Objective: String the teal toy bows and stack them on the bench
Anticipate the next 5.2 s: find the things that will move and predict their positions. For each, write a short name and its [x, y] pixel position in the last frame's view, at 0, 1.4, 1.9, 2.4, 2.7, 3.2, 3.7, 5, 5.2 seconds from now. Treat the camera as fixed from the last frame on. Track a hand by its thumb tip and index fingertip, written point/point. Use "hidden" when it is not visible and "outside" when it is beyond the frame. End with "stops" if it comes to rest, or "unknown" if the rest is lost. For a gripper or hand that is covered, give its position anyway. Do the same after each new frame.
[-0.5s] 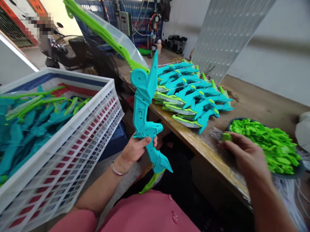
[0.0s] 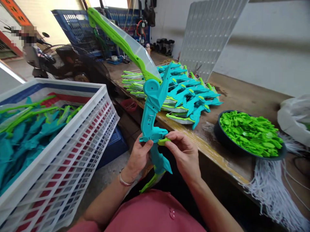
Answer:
teal and green toy bow: [151, 133] [161, 138] [161, 164] [165, 167] [163, 168] [177, 173] [170, 178] [150, 174] [148, 175]
small green plastic clip: [163, 141] [166, 143] [158, 169] [162, 173] [159, 172] [172, 175] [165, 180] [147, 179] [145, 182]
white bowstring: hidden hidden hidden hidden [284, 187] [253, 164] [186, 167] [218, 185] [216, 183]
left hand: [153, 140]/[153, 133] [166, 143]/[165, 139] [163, 159]/[164, 159] [167, 167]/[169, 165] [165, 164]/[167, 166] [180, 168]/[186, 174] [173, 174]/[174, 177] [155, 175]/[147, 175] [152, 176]/[145, 175]
right hand: [166, 142]/[169, 140] [167, 143]/[169, 140] [237, 168]/[235, 169] [258, 182]/[258, 180] [272, 178]/[272, 186] [214, 178]/[212, 182] [191, 163]/[186, 161] [234, 174]/[230, 170] [231, 175]/[227, 174]

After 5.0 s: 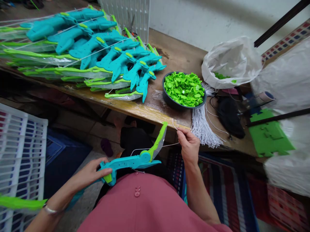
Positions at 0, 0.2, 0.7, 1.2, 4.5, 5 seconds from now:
teal and green toy bow: [109, 170] [107, 173] [107, 174] [107, 172] [136, 165] [134, 166]
white bowstring: [170, 145] [168, 144] [166, 149] [165, 151] hidden hidden
left hand: [114, 169]/[108, 172] [112, 172]/[105, 174] [113, 173]/[103, 177] [113, 173]/[104, 178] unknown
right hand: [178, 131]/[176, 129] [176, 133]/[174, 133] [174, 133]/[171, 135] [172, 133]/[170, 136] [124, 151]/[124, 155] [123, 151]/[122, 156]

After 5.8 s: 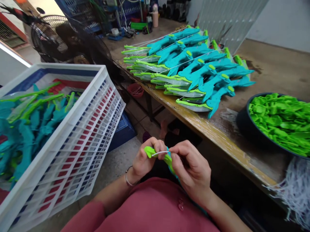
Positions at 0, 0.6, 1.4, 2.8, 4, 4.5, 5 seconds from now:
teal and green toy bow: [174, 173] [171, 165] [155, 155] [169, 167] [183, 175] [189, 178] [187, 177]
white bowstring: [161, 153] [162, 153] [156, 154] [153, 152] hidden [187, 163] [188, 168]
left hand: [141, 150]/[158, 156] [143, 149]/[159, 155] [143, 151]/[159, 157] [149, 142]/[162, 150] [170, 130]/[177, 132] [177, 135]/[174, 139] [176, 140]/[176, 143]
right hand: [173, 153]/[167, 156] [172, 156]/[167, 159] [167, 157]/[158, 156] [158, 158]/[153, 148] unknown

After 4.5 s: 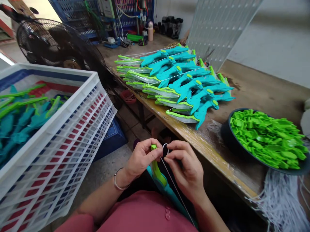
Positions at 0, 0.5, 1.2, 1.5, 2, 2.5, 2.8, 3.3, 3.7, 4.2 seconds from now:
teal and green toy bow: [173, 197] [171, 197] [173, 199] [176, 200] [176, 202] [176, 211] [172, 210] [173, 205] [174, 205] [179, 207]
white bowstring: [172, 180] [173, 187] [172, 189] [175, 191] [175, 192] [160, 157] [162, 157] [165, 156] [160, 157] [167, 159]
left hand: [163, 150]/[161, 153] [162, 155]/[163, 158] [159, 155]/[158, 159] [161, 155]/[159, 159] [163, 154]/[160, 158] [160, 158]/[158, 161] [161, 157]/[158, 162] [160, 155]/[158, 161] stops
right hand: [168, 154]/[167, 156] [159, 156]/[165, 156] [156, 165]/[164, 161] [165, 157]/[165, 159] [166, 154]/[167, 154] [164, 159]/[159, 159] [166, 159]/[163, 165] [172, 158]/[171, 160] [162, 157]/[161, 159] [178, 163]/[177, 168]

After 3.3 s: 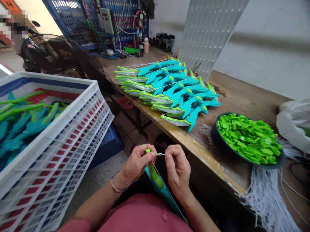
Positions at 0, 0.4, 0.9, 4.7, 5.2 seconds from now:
left hand: [156, 153]/[154, 159] [156, 152]/[155, 157] [156, 152]/[154, 158] outside unknown
right hand: [167, 155]/[165, 157] [158, 155]/[157, 156] [171, 159]/[171, 164] unknown

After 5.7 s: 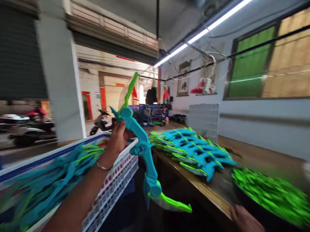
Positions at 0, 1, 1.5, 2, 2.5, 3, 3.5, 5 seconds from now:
teal and green toy bow: [144, 146] [166, 187] [160, 188] [166, 182] [167, 187] [167, 187] [167, 188] [167, 191]
small green plastic clip: hidden hidden hidden [210, 178] [171, 188] [165, 190] [167, 195] [169, 197]
left hand: [124, 120]/[128, 123] [161, 180]/[162, 172] [157, 185]/[160, 184] [164, 180]/[165, 179] [164, 184]/[164, 183] [167, 188]/[167, 187] [166, 188]/[167, 185] [169, 200]/[167, 189]
right hand: [227, 199]/[233, 211] [245, 177]/[245, 176] [249, 176]/[253, 180] [208, 175]/[213, 179] [174, 189]/[171, 187] [167, 194]/[165, 187] [172, 202]/[166, 196] [170, 197]/[171, 188]

